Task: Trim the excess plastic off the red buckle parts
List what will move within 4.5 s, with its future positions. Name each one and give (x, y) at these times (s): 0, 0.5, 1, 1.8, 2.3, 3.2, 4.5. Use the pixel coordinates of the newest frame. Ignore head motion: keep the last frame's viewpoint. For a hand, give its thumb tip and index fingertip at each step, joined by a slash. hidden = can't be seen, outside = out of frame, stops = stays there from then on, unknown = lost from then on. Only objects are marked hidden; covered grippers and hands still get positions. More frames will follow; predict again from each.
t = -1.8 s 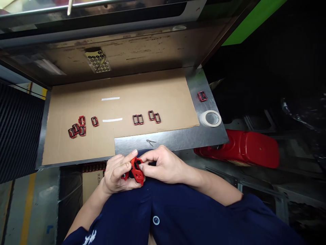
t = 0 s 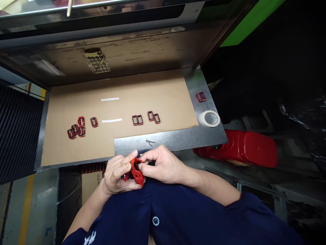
red and black plastic buckle frame: (137, 171) (138, 172) (138, 171) (139, 171) (140, 172) (136, 168) (136, 160)
red and black plastic buckle frame: (126, 177) (126, 177) (127, 176) (128, 174) (129, 175) (125, 169) (127, 166)
left hand: (147, 181)/(133, 164) (146, 180)/(133, 165) (147, 180)/(135, 163) (146, 180)/(135, 161) (147, 184)/(136, 162) (142, 181)/(128, 157) (142, 173)/(132, 152)
right hand: (142, 167)/(139, 173) (142, 166)/(143, 174) (143, 167)/(139, 171) (143, 165)/(146, 171) (144, 167)/(145, 173) (146, 151)/(142, 151) (142, 167)/(142, 169)

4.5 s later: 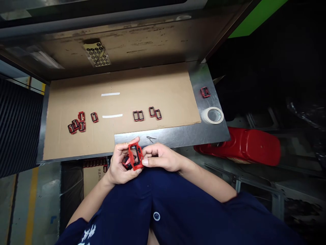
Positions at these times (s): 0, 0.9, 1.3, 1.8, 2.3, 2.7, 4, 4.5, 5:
red and black plastic buckle frame: (135, 156) (137, 158) (137, 156) (136, 155) (139, 154) (123, 159) (99, 143) (103, 140) (103, 140)
red and black plastic buckle frame: (127, 162) (128, 163) (127, 163) (127, 162) (130, 164) (110, 178) (94, 152) (139, 144) (150, 142)
left hand: (142, 169)/(132, 148) (141, 171)/(130, 142) (142, 171)/(132, 143) (142, 167)/(129, 143) (144, 170)/(128, 146) (124, 180)/(109, 160) (101, 148)/(99, 146) (132, 136)/(139, 124) (153, 155)/(148, 123)
right hand: (142, 163)/(142, 165) (143, 164)/(138, 165) (141, 167)/(144, 163) (143, 173)/(141, 159) (148, 164)/(145, 157) (128, 158)/(130, 161) (118, 156)/(126, 158) (141, 156)/(144, 148) (152, 156)/(155, 144)

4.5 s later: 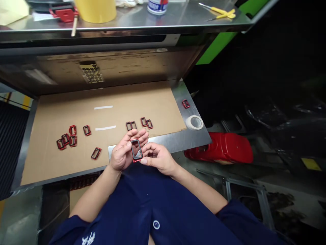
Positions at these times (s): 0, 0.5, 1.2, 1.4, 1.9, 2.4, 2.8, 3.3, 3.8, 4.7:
red and black plastic buckle frame: (137, 150) (147, 147) (144, 153) (146, 155) (147, 152) stops
left hand: (130, 143)/(136, 132) (150, 160)/(143, 131) (143, 165)/(146, 138) (143, 165)/(147, 140) (143, 158)/(139, 138) (142, 157)/(143, 145) (150, 161)/(144, 144) (148, 163)/(140, 141) (144, 161)/(142, 139) (146, 159)/(140, 142)
right hand: (140, 161)/(141, 154) (149, 160)/(151, 149) (151, 151)/(145, 150) (150, 155)/(146, 152) (149, 158)/(148, 156) (147, 159)/(145, 158) (146, 159)/(144, 160) (148, 157)/(144, 155) (152, 151)/(149, 150) (147, 160)/(146, 147)

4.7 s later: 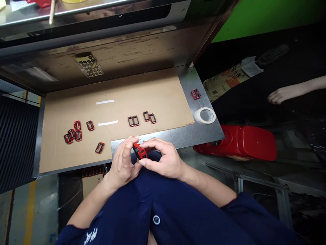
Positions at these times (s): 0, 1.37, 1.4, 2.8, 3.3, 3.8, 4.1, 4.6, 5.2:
red and black plastic buckle frame: (140, 152) (142, 154) (143, 154) (135, 157) (133, 155) (138, 157) (139, 159) (143, 162) (143, 160)
small metal nail clipper: (144, 142) (144, 142) (144, 142) (144, 142) (148, 143) (152, 141) (153, 157) (156, 165) (156, 164)
left hand: (143, 158)/(131, 144) (145, 160)/(140, 138) (145, 160)/(141, 138) (143, 170)/(129, 144) (142, 169)/(125, 142) (144, 166)/(135, 142) (145, 169)/(139, 143) (149, 176)/(142, 146) (148, 172)/(142, 144)
right hand: (140, 161)/(140, 148) (140, 152)/(141, 148) (140, 151)/(141, 148) (140, 158)/(139, 158) (149, 147)/(150, 139) (152, 143)/(153, 141) (159, 158)/(153, 151) (156, 173)/(153, 173) (155, 173)/(151, 171)

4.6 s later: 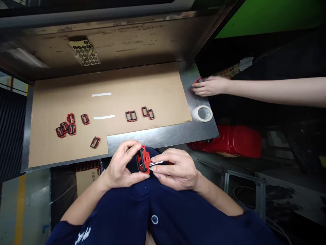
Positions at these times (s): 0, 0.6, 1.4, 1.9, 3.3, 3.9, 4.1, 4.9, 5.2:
red and black plastic buckle frame: (143, 160) (143, 158) (141, 156) (127, 154) (137, 164) (137, 164) (138, 164) stops
small metal nail clipper: (157, 163) (156, 162) (153, 161) (149, 151) (146, 138) stops
left hand: (148, 173)/(143, 143) (147, 170)/(143, 141) (146, 172)/(141, 139) (134, 172)/(123, 141) (141, 168)/(132, 159) (142, 170)/(134, 157) (142, 171)/(135, 158) (142, 173)/(136, 158) (142, 175)/(136, 158)
right hand: (155, 171)/(153, 171) (154, 171)/(151, 169) (152, 170)/(148, 170) (154, 156)/(152, 152) (140, 159)/(139, 165) (144, 162)/(144, 170) (142, 160)/(146, 168) (145, 161)/(154, 168) (149, 162)/(149, 170)

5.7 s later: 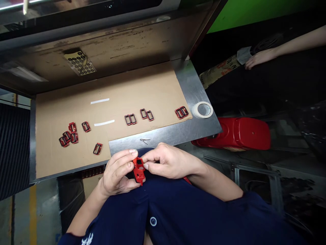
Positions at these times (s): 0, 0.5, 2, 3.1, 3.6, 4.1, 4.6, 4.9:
red and black plastic buckle frame: (139, 170) (137, 170) (136, 166) (137, 168) (137, 168) (137, 169) (134, 168) (131, 168)
left hand: (143, 180)/(133, 164) (143, 178)/(130, 165) (142, 175)/(129, 155) (143, 179)/(131, 157) (142, 179)/(130, 159) (142, 178)/(130, 159) (139, 180)/(123, 157) (138, 181)/(123, 157)
right hand: (149, 166)/(151, 174) (143, 165)/(147, 173) (141, 156)/(148, 167) (141, 159)/(148, 169) (141, 160)/(151, 168) (140, 159)/(149, 168) (135, 153)/(134, 156) (137, 145)/(140, 159)

